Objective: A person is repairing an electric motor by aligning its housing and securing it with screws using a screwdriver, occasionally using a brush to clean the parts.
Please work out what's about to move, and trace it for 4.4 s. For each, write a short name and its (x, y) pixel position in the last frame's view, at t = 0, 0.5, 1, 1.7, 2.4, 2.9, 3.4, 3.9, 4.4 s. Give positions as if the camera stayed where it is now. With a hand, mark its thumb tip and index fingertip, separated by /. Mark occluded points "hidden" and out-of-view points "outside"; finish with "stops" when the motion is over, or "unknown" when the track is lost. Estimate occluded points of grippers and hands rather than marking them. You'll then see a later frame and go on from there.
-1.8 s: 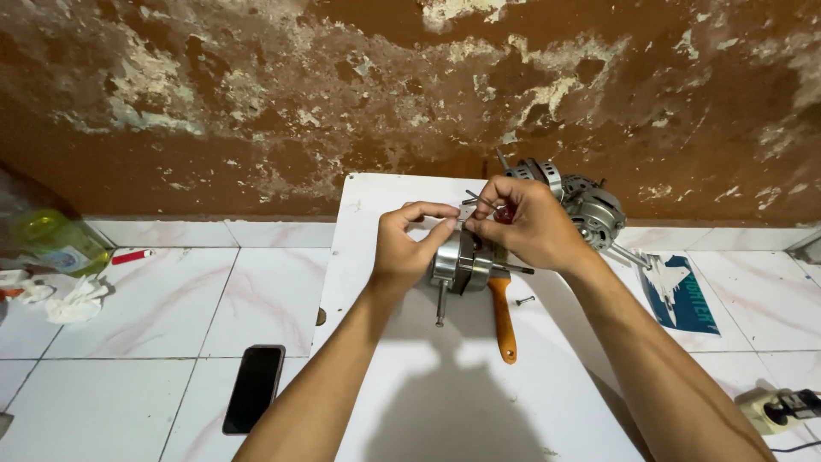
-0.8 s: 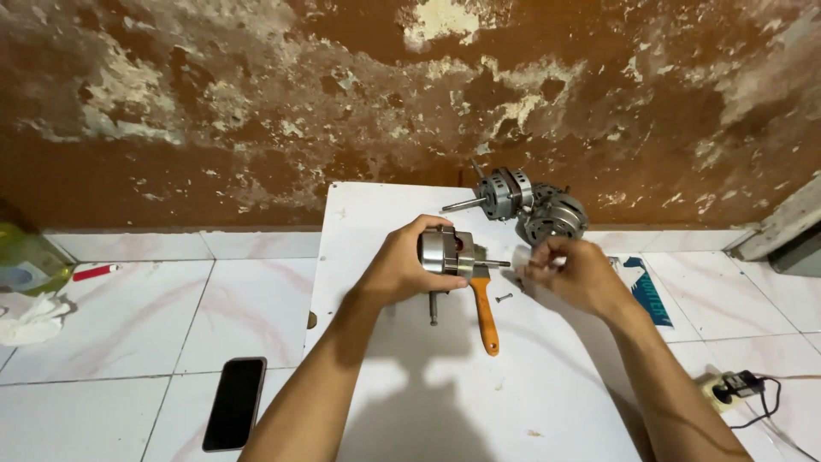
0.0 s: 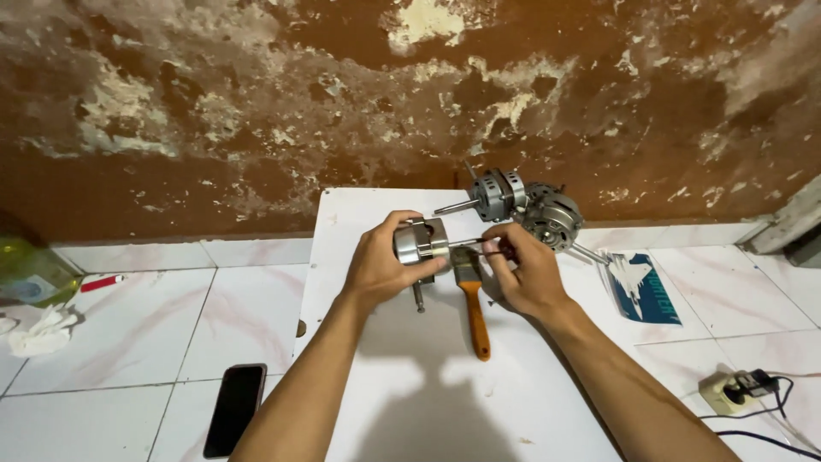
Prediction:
red-handled screwdriver: (485, 253) (453, 276) (450, 271) (516, 236) (499, 242) stops
left hand: (446, 267)/(423, 218) (424, 222)/(417, 227) (402, 212)/(413, 205) (426, 252)/(411, 209) stops
right hand: (487, 246)/(483, 237) (447, 278)/(451, 227) (437, 262)/(452, 237) (512, 232)/(504, 227) (497, 240)/(493, 239) (496, 237)/(489, 242) (496, 236)/(489, 243) (497, 236)/(489, 245) (508, 229)/(500, 229)

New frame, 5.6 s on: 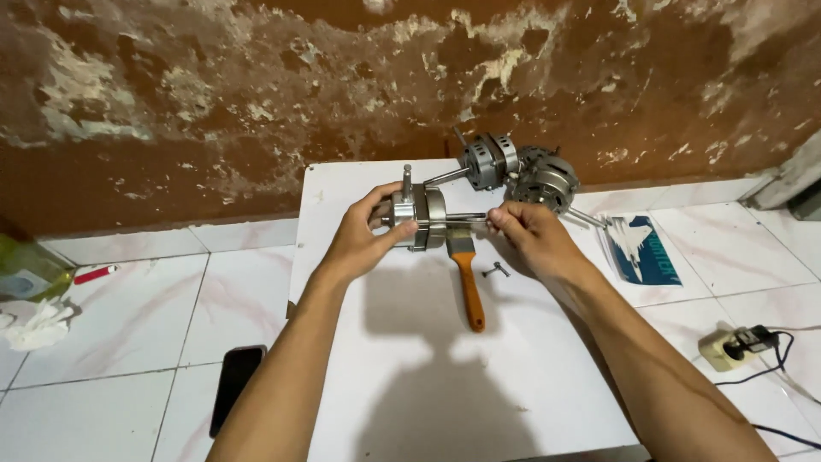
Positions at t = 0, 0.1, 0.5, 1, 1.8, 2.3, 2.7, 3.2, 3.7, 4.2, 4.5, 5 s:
right hand: (493, 214)/(489, 234) (491, 219)/(490, 228) (499, 204)/(490, 224) (497, 202)/(493, 228) (488, 208)/(489, 239) (491, 214)/(496, 232) (489, 209)/(494, 235) (491, 212)/(490, 232) (476, 229)/(477, 217) (473, 231)/(481, 212) (482, 224)/(489, 215) (478, 226)/(486, 215)

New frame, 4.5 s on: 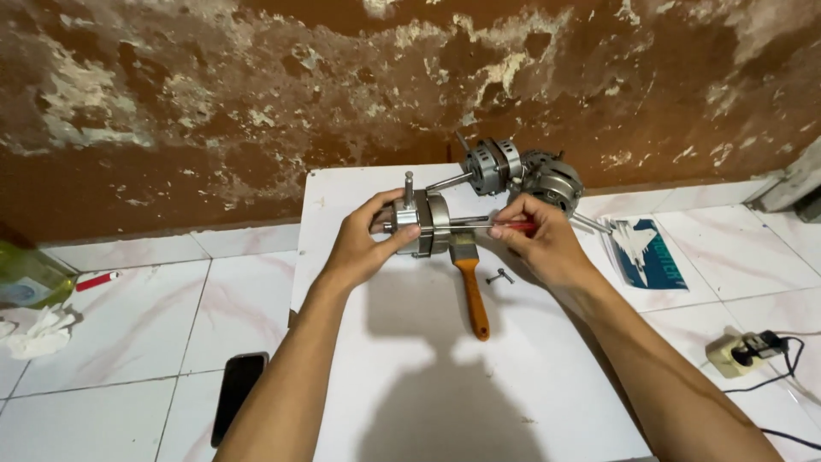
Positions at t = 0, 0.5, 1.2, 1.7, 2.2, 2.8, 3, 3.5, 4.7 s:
red-handled screwdriver: (493, 225) (492, 226) (492, 227) (490, 226) (490, 225) (496, 233) (510, 219) (469, 233) (490, 223)
long metal screw: hidden hidden hidden hidden hidden hidden hidden (442, 229) (469, 223)
small metal nut: hidden hidden hidden hidden hidden (393, 292) (393, 292) (391, 299) (448, 280)
left hand: (417, 231)/(405, 193) (416, 231)/(405, 193) (416, 229)/(404, 194) (417, 227)/(404, 194) (416, 229)/(405, 195) (414, 240)/(404, 196) (415, 238)/(404, 196) (393, 303)/(392, 287) (438, 291)/(449, 279)
right hand: (485, 230)/(491, 221) (480, 231)/(489, 221) (498, 213)/(493, 237) (483, 228)/(485, 222) (483, 230)/(488, 217) (498, 239)/(490, 232) (513, 233)/(502, 230) (445, 237)/(443, 224) (478, 227)/(477, 222)

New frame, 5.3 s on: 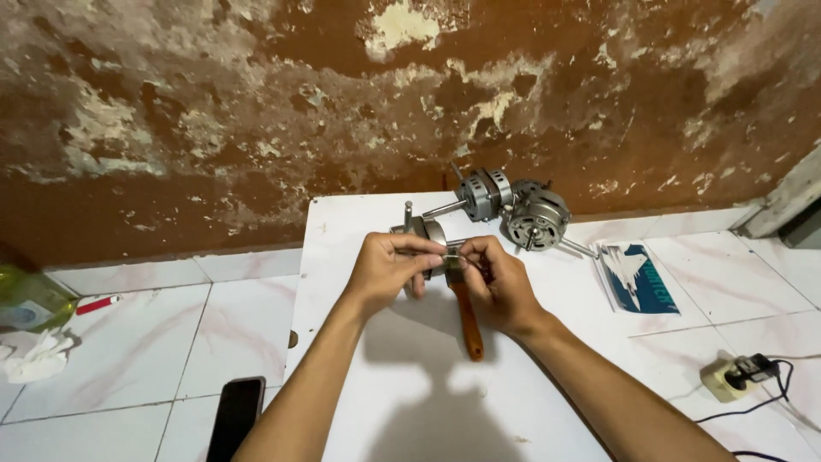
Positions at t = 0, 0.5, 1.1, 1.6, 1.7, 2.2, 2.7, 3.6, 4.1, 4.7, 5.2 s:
red-handled screwdriver: (477, 261) (474, 264) (472, 263) hidden hidden hidden (477, 278) (481, 276) (499, 265) (494, 245) (480, 251)
long metal screw: (450, 257) (448, 261) (448, 259) (451, 262) (452, 264) (450, 266) (451, 266) (449, 269) (491, 287) hidden hidden
left hand: (439, 261)/(439, 249) (435, 261)/(439, 251) (434, 264)/(436, 251) (442, 266)/(445, 252) (443, 271)/(446, 255) (441, 271)/(446, 256) (440, 271)/(444, 254) (440, 276)/(448, 258) (428, 281)/(403, 217) (421, 259)/(398, 221) (399, 225)/(393, 243)
right hand: (466, 264)/(464, 255) (464, 268)/(460, 253) (462, 264)/(462, 255) (469, 264)/(468, 269) (469, 263)/(464, 271) (454, 269)/(457, 287) (451, 277)/(457, 267) (457, 274)/(461, 272) (498, 284)/(505, 285) (492, 253)/(485, 242) (476, 257)/(477, 246)

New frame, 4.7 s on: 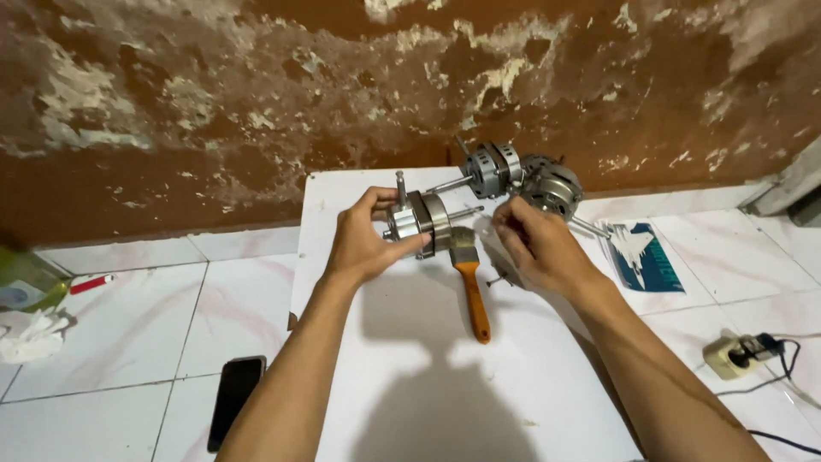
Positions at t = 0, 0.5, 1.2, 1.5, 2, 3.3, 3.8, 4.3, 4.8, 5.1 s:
red-handled screwdriver: (502, 223) (487, 230) (487, 225) (485, 223) (493, 225) (484, 235) (486, 241) (499, 219) (497, 218) (496, 225)
left hand: (425, 238)/(400, 197) (402, 202)/(395, 221) (416, 211)/(398, 178) (415, 209)/(411, 177) (420, 216)/(414, 179) (425, 216)/(418, 181) (422, 220)/(419, 186) (427, 218)/(413, 182) (426, 216)/(415, 178) (424, 217)/(416, 175)
right hand: (500, 231)/(492, 220) (484, 236)/(484, 224) (485, 222)/(481, 221) (483, 224)/(481, 224) (485, 224)/(490, 212) (481, 230)/(475, 254) (471, 244)/(477, 251) (515, 208)/(512, 203) (501, 220)/(503, 215) (505, 208)/(495, 234)

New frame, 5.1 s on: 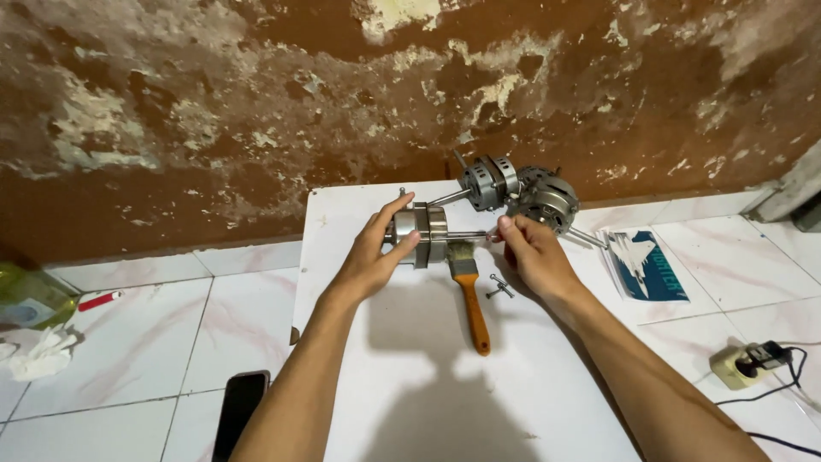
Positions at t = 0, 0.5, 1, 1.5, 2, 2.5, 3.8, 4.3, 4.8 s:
left hand: (422, 230)/(414, 189) (423, 241)/(412, 193) (418, 238)/(406, 190) (419, 238)/(407, 190) (421, 238)/(409, 191) (419, 239)/(410, 192) (417, 238)/(409, 196) (416, 241)/(412, 223) (413, 239)/(412, 229)
right hand: (502, 220)/(494, 245) (505, 222)/(500, 241) (493, 244)/(498, 227) (514, 218)/(495, 226) (503, 229)/(509, 205) (505, 229)/(500, 215) (504, 229)/(509, 205) (507, 230)/(498, 225) (508, 223)/(506, 213)

